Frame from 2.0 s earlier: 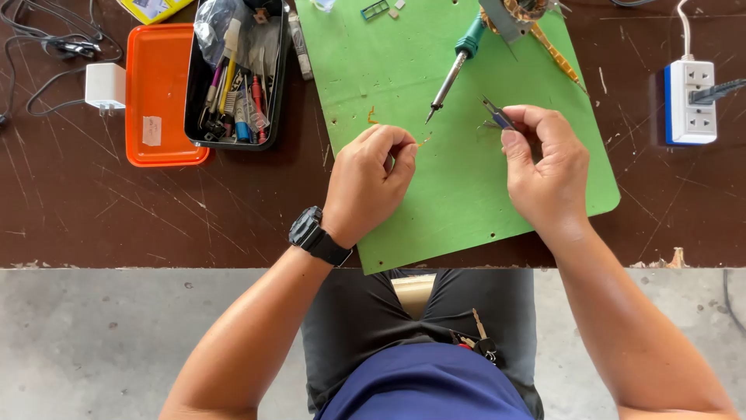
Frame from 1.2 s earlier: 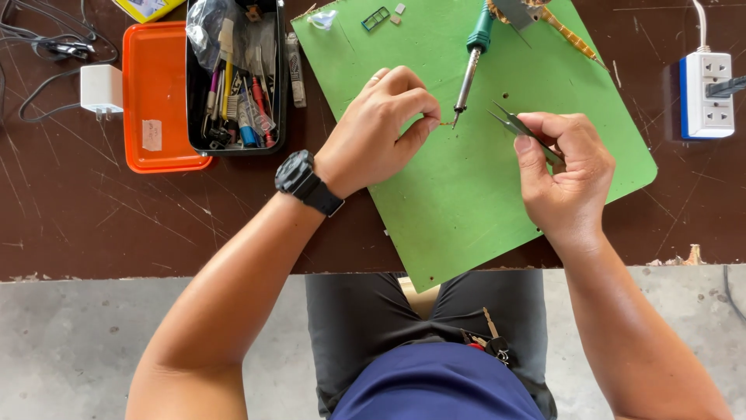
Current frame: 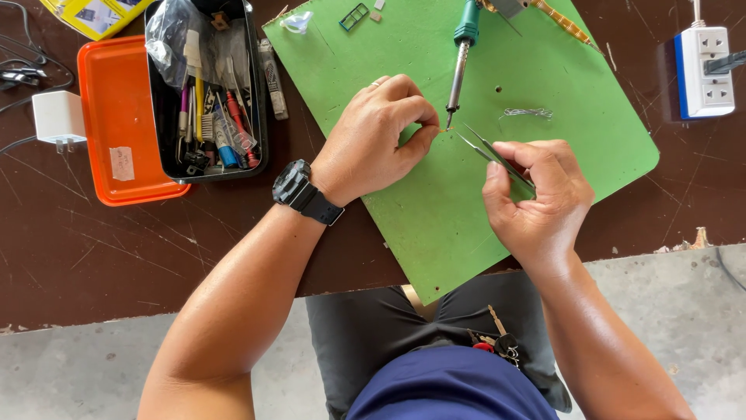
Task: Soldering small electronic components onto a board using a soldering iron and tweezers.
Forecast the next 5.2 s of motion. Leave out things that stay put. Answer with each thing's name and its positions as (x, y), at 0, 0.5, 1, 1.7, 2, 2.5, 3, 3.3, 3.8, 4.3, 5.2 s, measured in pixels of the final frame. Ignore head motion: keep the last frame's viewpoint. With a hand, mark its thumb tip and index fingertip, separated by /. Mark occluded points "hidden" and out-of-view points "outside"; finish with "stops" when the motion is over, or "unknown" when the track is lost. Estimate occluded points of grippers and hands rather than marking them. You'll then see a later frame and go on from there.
black metal tweezers: (501, 161) (495, 159) (490, 163) (485, 164) stops
right hand: (501, 162)/(499, 148) (499, 162)/(497, 148) (497, 164)/(492, 154) (492, 165)/(489, 155) stops

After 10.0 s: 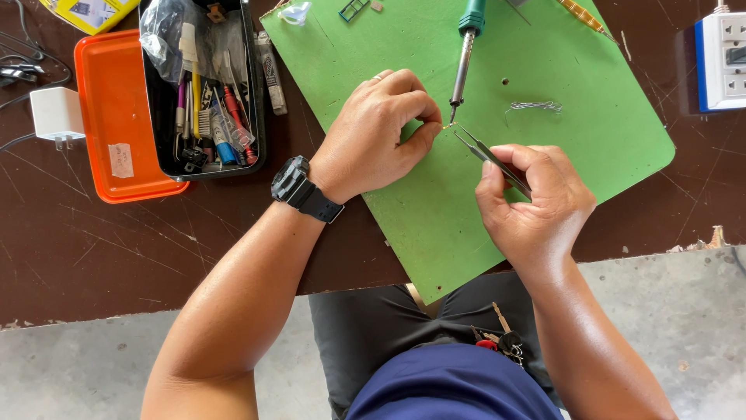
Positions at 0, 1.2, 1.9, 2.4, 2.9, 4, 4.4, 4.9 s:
black metal tweezers: (493, 161) (490, 161) (489, 160) (489, 161) (500, 159) (507, 157) (505, 158) (603, 98)
left hand: (437, 125)/(433, 128) (436, 125)/(434, 128) (436, 124)/(434, 127) (436, 125)/(433, 128) (434, 124)/(432, 127) (431, 122)/(430, 126) (434, 126)/(431, 128) (431, 111)/(428, 118)
right hand: (498, 161)/(498, 153) (493, 160)/(493, 152) (492, 160)/(492, 152) (493, 160)/(493, 152) (502, 160)/(503, 149) (506, 158)/(510, 148) (503, 159)/(506, 148) (606, 100)/(611, 89)

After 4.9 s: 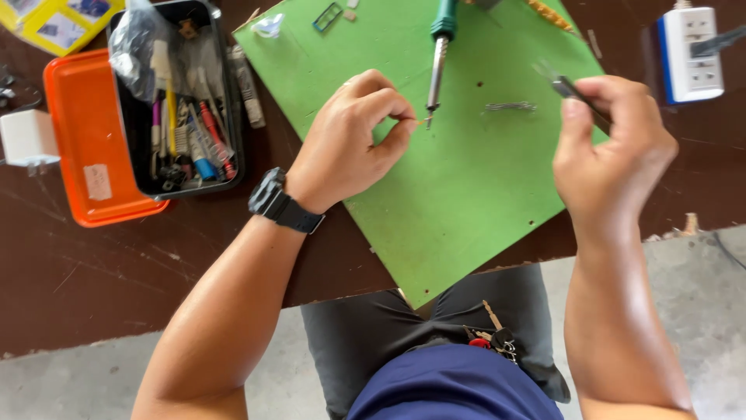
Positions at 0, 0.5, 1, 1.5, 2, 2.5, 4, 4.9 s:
black metal tweezers: (575, 97) (567, 104) (560, 111) (560, 111) (560, 111) (560, 111) hidden (488, 142)
tiny gold flex cable component: (422, 120) (421, 122) (421, 117) (396, 88) (405, 97) (414, 105) (423, 126) (426, 130)
bundle of silver solder wire: (511, 106) (504, 109) (471, 120) (454, 118) (458, 123) (449, 128) (501, 100) (501, 101)
left hand: (409, 118)/(406, 125) (404, 127)/(405, 124) (405, 122)/(402, 119) (386, 92)/(388, 98) (388, 99)/(392, 101) (396, 109)/(398, 112) (406, 127)/(410, 131) (413, 134)/(404, 132)
right hand: (578, 99)/(582, 88) (510, 110)/(508, 109) (476, 122)/(477, 110) (462, 122)/(460, 117) (468, 124)/(468, 122) (459, 129)/(460, 128) (529, 94)/(526, 93) (499, 149)/(498, 148)

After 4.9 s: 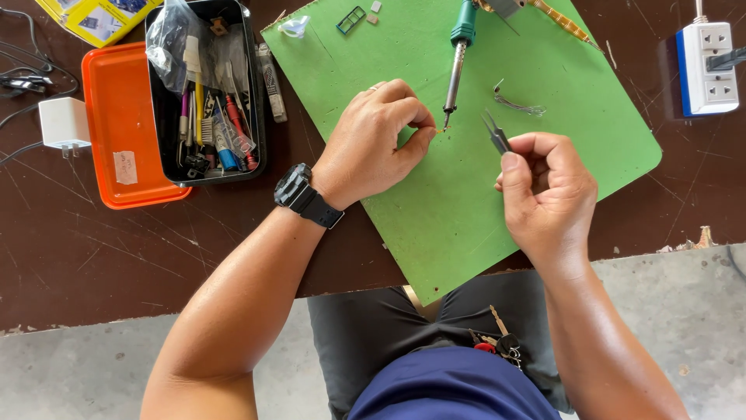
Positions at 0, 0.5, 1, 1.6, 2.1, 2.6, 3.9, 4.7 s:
black metal tweezers: (502, 145) (494, 151) (491, 154) (482, 174) (475, 171) stops
right hand: (514, 152)/(513, 151) (503, 153)/(504, 148) (498, 156)/(499, 150) (493, 176)/(488, 166) (485, 173)/(482, 165) stops

